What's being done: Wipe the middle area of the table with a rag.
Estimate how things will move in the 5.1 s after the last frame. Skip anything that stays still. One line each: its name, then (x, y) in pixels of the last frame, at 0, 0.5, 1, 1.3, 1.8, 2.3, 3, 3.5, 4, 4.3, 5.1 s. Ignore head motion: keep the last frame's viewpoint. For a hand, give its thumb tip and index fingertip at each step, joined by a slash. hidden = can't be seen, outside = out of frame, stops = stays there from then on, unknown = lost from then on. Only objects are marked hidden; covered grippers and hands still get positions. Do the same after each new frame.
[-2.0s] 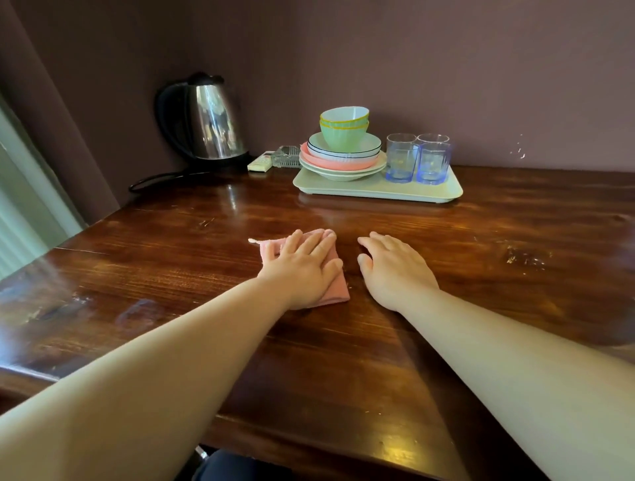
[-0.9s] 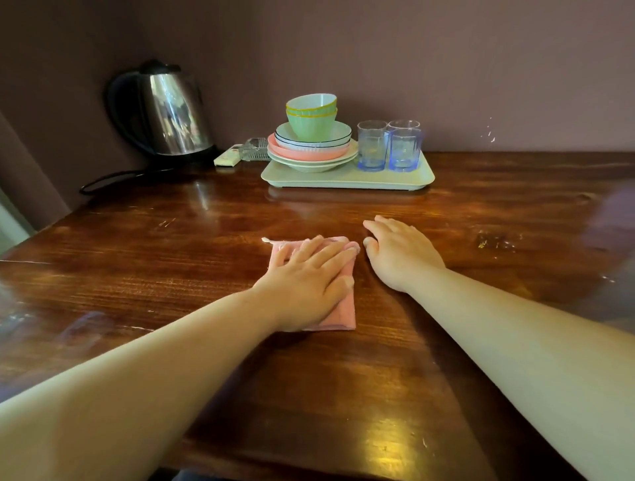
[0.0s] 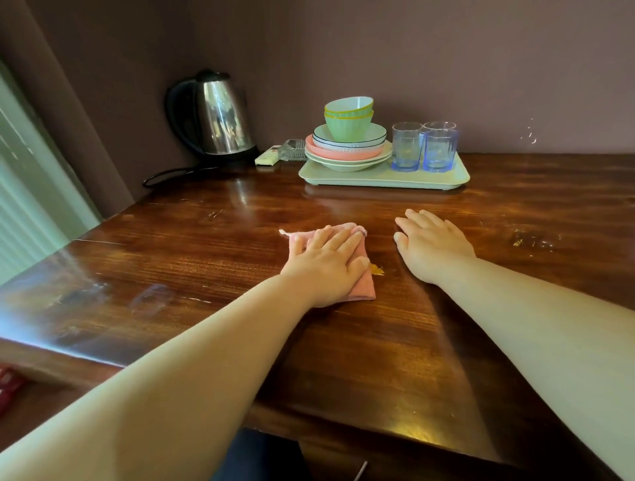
pink rag: (330, 263) (275, 294) (236, 290) (216, 295) (196, 293) (177, 316) (262, 337) (301, 323) (352, 347) (366, 332) (391, 285)
left hand: (367, 255)/(363, 227) (309, 287)/(310, 250) (268, 279)/(266, 248) (248, 283)/(246, 251) (231, 284)/(228, 253) (211, 309)/(218, 271) (301, 332)/(308, 286) (344, 315)/(346, 273) (403, 346)/(403, 294) (421, 333)/(420, 285) (433, 275)/(430, 243)
right hand: (400, 229)/(398, 212) (357, 241)/(368, 224) (357, 240)/(368, 223) (358, 241)/(370, 224) (357, 239)/(370, 225) (355, 238)/(364, 225) (395, 247)/(409, 228) (394, 246)/(408, 226) (396, 246)/(407, 226) (398, 249)/(406, 228) (438, 244)/(436, 224)

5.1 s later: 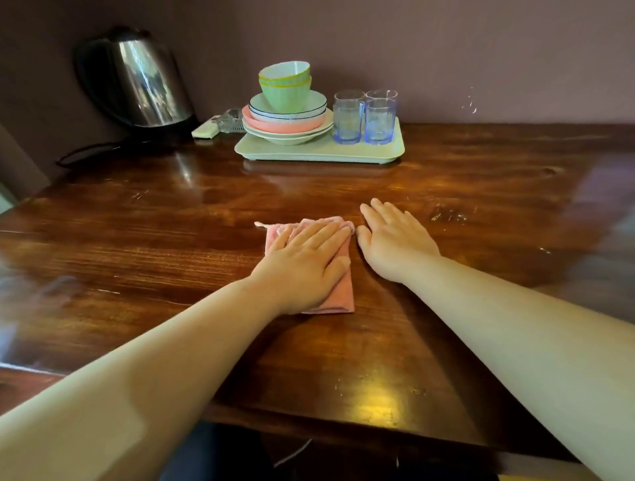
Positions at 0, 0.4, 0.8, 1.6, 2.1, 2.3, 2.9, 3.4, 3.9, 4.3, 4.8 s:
pink rag: (310, 265) (317, 243) (326, 273) (370, 348) (364, 334) (404, 363) (409, 330) (454, 342) (427, 314) (437, 298) (444, 269)
left hand: (347, 255)/(350, 221) (352, 234)/(353, 206) (365, 260)/(361, 224) (417, 338)/(392, 280) (407, 314)/(388, 269) (453, 348)/(428, 289) (455, 316)/(437, 267) (504, 330)/(474, 272) (471, 292)/(443, 251) (476, 274)/(450, 237) (483, 252)/(456, 219)
right hand: (360, 222)/(362, 201) (367, 217)/(365, 197) (374, 221)/(365, 202) (380, 232)/(364, 215) (381, 231)/(366, 214) (400, 215)/(376, 197) (442, 214)/(452, 196) (440, 218)/(451, 196) (437, 216)/(449, 196) (485, 198)/(483, 184) (483, 203)/(480, 182)

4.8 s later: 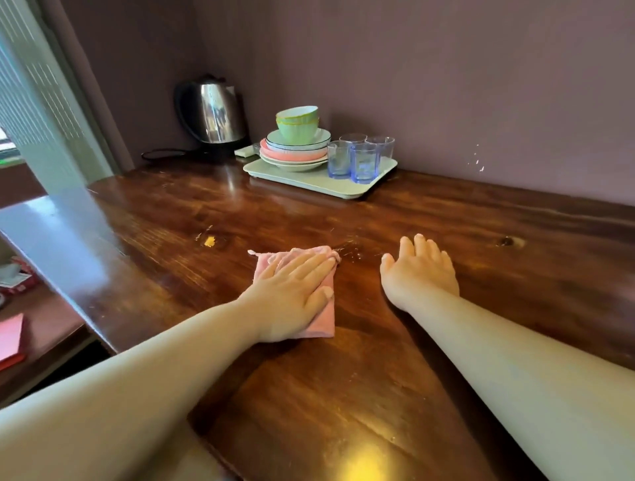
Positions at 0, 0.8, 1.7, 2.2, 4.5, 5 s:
pink rag: (296, 291) (328, 233) (340, 230) (402, 208) (504, 194) (520, 197)
left hand: (331, 286)/(338, 254) (351, 244)/(361, 214) (286, 224)/(274, 209) (314, 218)/(294, 207) (343, 213)/(302, 205) (342, 214)/(303, 205)
right hand: (388, 250)/(408, 233) (384, 250)/(405, 231) (330, 229)/(331, 216) (394, 209)/(397, 197) (472, 191)/(489, 183) (517, 191)/(516, 192)

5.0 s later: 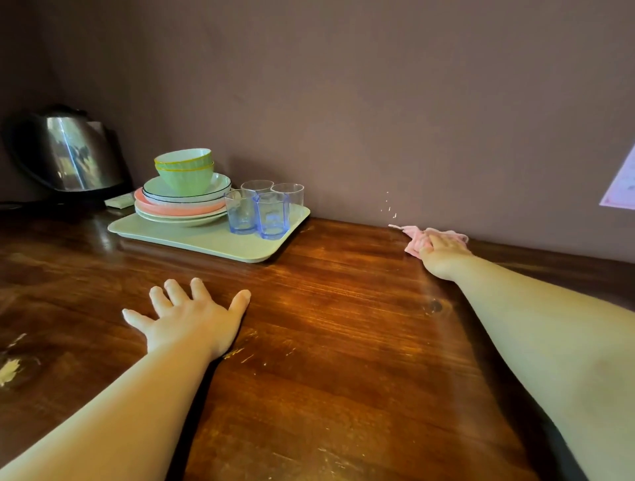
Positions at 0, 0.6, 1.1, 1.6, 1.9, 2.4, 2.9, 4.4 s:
pink rag: (435, 243) (443, 254) (436, 254) (421, 255) (406, 254) (383, 261) (370, 261) (326, 262)
right hand: (432, 238)/(429, 237) (433, 251)/(430, 242) (428, 254)/(427, 241) (408, 252)/(409, 242) (394, 252)/(395, 242) (373, 260)/(369, 243) (359, 260)/(358, 245) (309, 265)/(312, 245)

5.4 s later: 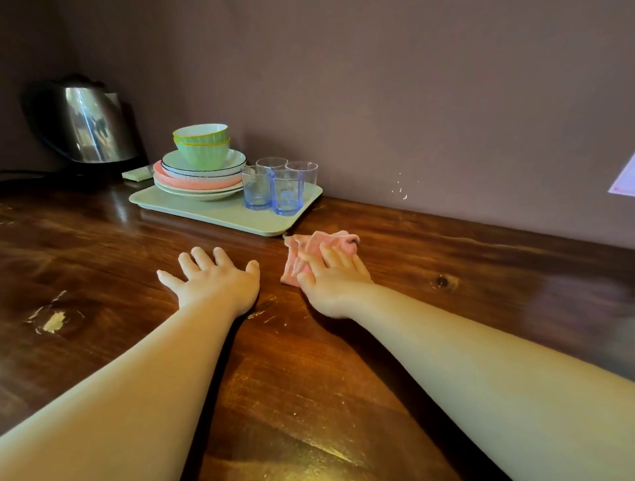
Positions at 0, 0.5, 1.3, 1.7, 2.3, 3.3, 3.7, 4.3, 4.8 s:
pink rag: (320, 260) (308, 264) (292, 279) (290, 291) (312, 299) (346, 305) (365, 292) (389, 275) (411, 283)
left hand: (248, 259)/(213, 246) (242, 257)/(222, 244) (195, 294)/(174, 270) (216, 292)/(195, 266) (228, 304)/(203, 273) (277, 296)/(254, 266) (292, 300)/(271, 274) stops
right hand: (304, 266)/(302, 244) (293, 271)/(289, 244) (273, 286)/(273, 259) (268, 302)/(269, 269) (296, 309)/(294, 281) (332, 318)/(325, 285) (356, 300)/(348, 272) (380, 279)/(376, 254) (402, 292)/(394, 264)

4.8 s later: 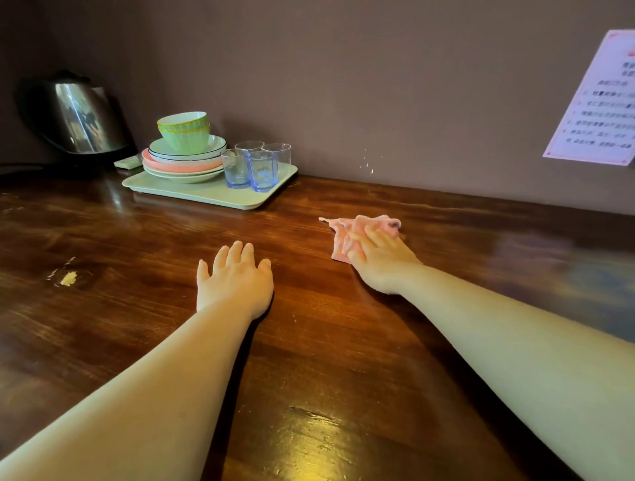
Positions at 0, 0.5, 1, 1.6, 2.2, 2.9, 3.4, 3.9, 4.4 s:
pink rag: (364, 240) (378, 243) (385, 242) (364, 271) (336, 260) (319, 266) (306, 279) (281, 307) (266, 298)
left hand: (263, 256)/(246, 238) (262, 256)/(245, 238) (264, 256)/(247, 238) (265, 259)/(246, 240) (264, 256)/(243, 238) (243, 249)/(235, 229) (197, 272)/(182, 257) (198, 280)/(183, 258) (182, 288)/(177, 253)
right hand: (356, 247)/(351, 226) (371, 246)/(365, 228) (378, 244)/(373, 223) (352, 282)/(346, 255) (323, 269)/(320, 244) (293, 262)/(287, 243) (277, 281)/(269, 259) (250, 309)/(243, 278) (235, 302)/(231, 276)

